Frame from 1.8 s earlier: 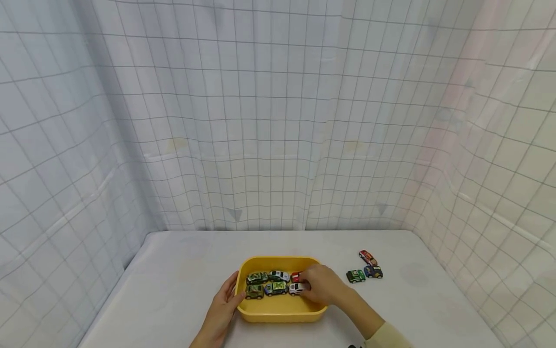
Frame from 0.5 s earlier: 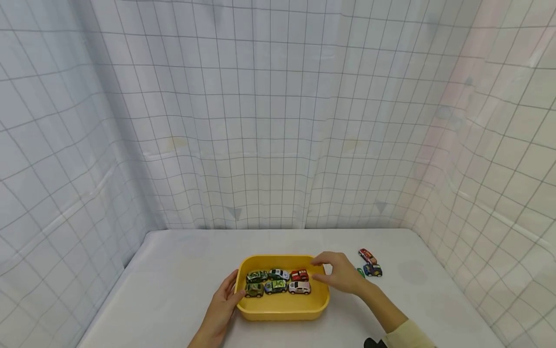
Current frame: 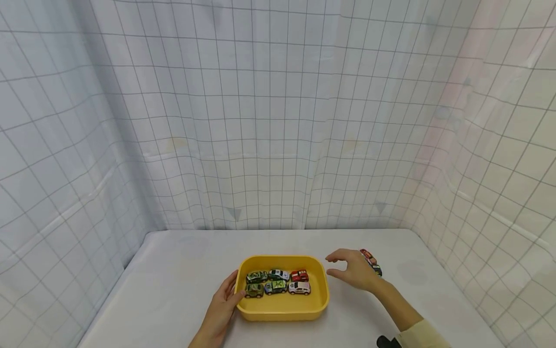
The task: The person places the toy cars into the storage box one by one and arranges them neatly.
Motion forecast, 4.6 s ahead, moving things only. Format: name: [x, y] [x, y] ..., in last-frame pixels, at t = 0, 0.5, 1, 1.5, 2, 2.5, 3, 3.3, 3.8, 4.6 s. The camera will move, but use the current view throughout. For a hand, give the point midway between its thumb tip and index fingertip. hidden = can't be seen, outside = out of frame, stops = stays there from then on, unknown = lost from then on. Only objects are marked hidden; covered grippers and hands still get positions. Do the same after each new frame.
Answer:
dark blue toy car: [378, 271] [378, 271] [378, 271] [378, 271] [372, 270] [373, 269] [373, 270] [373, 269] [373, 265] [368, 260]
right hand: [317, 266] [333, 264] [342, 263] [358, 261] [364, 266] [365, 268] [367, 269] [367, 268] [366, 266] [360, 261]

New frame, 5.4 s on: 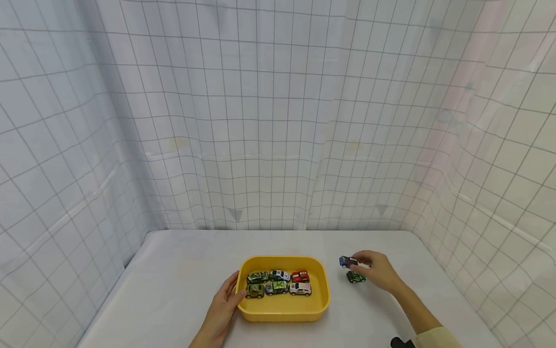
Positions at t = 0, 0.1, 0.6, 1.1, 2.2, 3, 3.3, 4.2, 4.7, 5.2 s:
dark blue toy car: [348, 262] [345, 263] [334, 266] [313, 272] [265, 285] [257, 303] stops
right hand: [341, 263] [337, 263] [326, 267] [305, 272] [258, 288] [249, 302] [248, 305] [252, 292] [269, 286] [288, 275]

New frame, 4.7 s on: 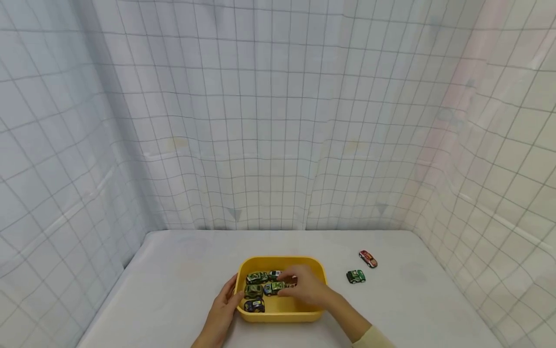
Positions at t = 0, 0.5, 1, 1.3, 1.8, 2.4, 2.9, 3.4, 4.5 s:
right hand: [268, 287] [287, 276] [308, 266] [319, 264] [340, 261] [361, 260] [365, 263] stops

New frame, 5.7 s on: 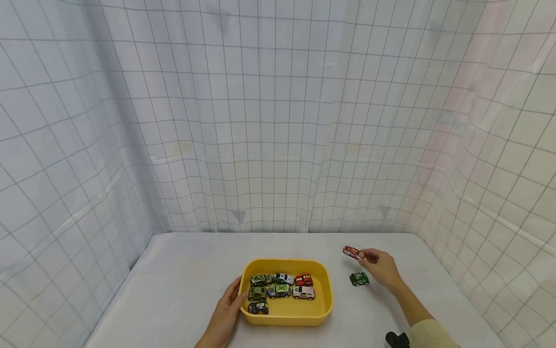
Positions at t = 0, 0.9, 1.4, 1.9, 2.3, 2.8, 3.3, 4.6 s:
red and orange toy car: [354, 253] [338, 253] [327, 259] [313, 267] [304, 273] [293, 282] [286, 293] [277, 301]
right hand: [351, 257] [334, 256] [323, 261] [310, 267] [300, 275] [290, 283] [283, 292] [275, 303]

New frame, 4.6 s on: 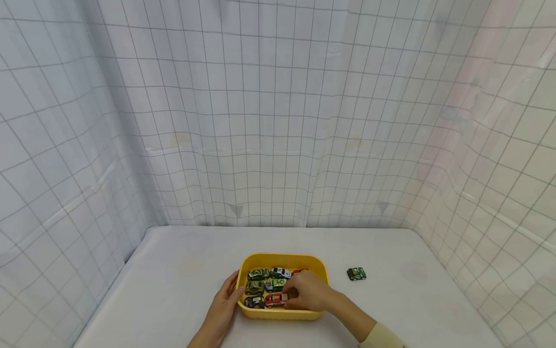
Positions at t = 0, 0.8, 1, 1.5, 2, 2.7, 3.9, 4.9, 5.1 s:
right hand: [274, 301] [274, 292] [275, 289] [276, 284] [281, 277] [306, 271] [346, 267] [349, 273] [349, 272]

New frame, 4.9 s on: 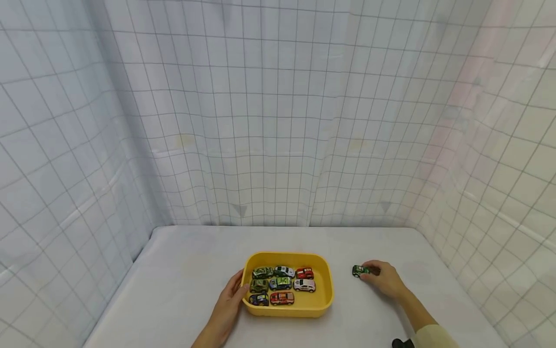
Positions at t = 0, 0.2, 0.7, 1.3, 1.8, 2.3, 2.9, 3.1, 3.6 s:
bright green and black toy car: [361, 271] [362, 271] [353, 267] [348, 265] [339, 267] [328, 271] [310, 283] [309, 287] [306, 290]
right hand: [351, 271] [351, 271] [345, 267] [339, 265] [329, 267] [318, 271] [301, 283] [299, 288] [297, 290]

